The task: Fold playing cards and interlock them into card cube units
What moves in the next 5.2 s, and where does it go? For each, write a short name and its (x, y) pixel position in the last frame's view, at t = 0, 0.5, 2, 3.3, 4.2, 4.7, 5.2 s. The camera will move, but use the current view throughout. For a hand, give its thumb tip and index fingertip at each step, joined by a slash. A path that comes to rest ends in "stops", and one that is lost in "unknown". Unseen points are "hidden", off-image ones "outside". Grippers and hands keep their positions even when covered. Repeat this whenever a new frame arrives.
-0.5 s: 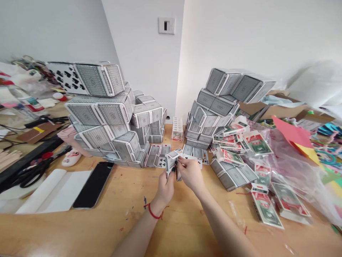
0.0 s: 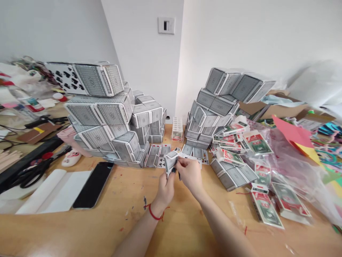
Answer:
folded playing card unit: (172, 162) (169, 161) (167, 166) (166, 163) (172, 168) stops
left hand: (174, 172)/(177, 168) (168, 169)/(166, 159) (160, 162)/(159, 150) unknown
right hand: (178, 162)/(175, 171) (178, 162)/(174, 159) (175, 164)/(169, 160) (175, 168)/(168, 162) stops

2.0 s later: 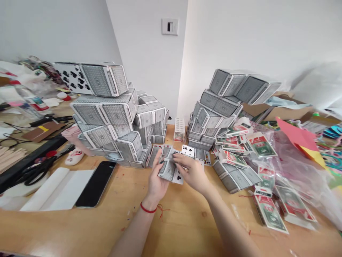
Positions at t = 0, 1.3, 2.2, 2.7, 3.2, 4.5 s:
folded playing card unit: (169, 166) (168, 163) (174, 169) stops
right hand: (178, 164)/(172, 161) (178, 169)/(171, 163) (178, 172)/(171, 164) (178, 171)/(172, 164) (179, 170)/(173, 164) (179, 171)/(173, 170)

